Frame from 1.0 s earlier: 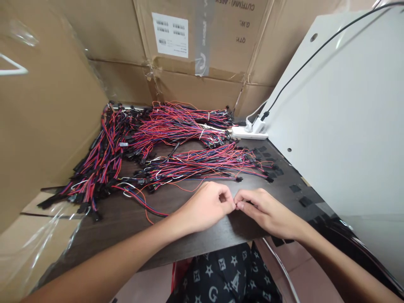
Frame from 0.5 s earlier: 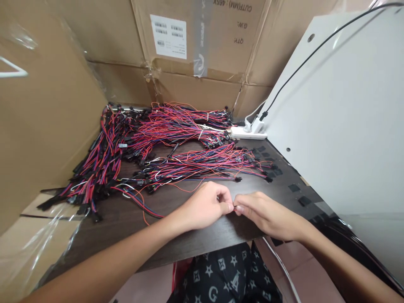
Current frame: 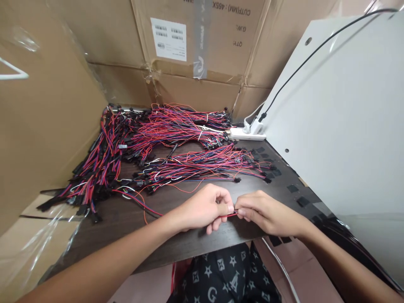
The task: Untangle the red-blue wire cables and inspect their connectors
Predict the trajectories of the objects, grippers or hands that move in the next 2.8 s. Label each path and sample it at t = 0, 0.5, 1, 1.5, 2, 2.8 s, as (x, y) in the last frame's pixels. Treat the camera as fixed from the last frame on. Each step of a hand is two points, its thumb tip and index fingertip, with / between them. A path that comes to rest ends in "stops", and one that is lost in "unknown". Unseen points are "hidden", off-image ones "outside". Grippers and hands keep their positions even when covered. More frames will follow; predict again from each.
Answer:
right hand: (238, 210)/(243, 222) (235, 209)/(243, 221) (234, 213)/(244, 223) (240, 201)/(248, 213) (241, 204)/(244, 216) (240, 212)/(247, 224)

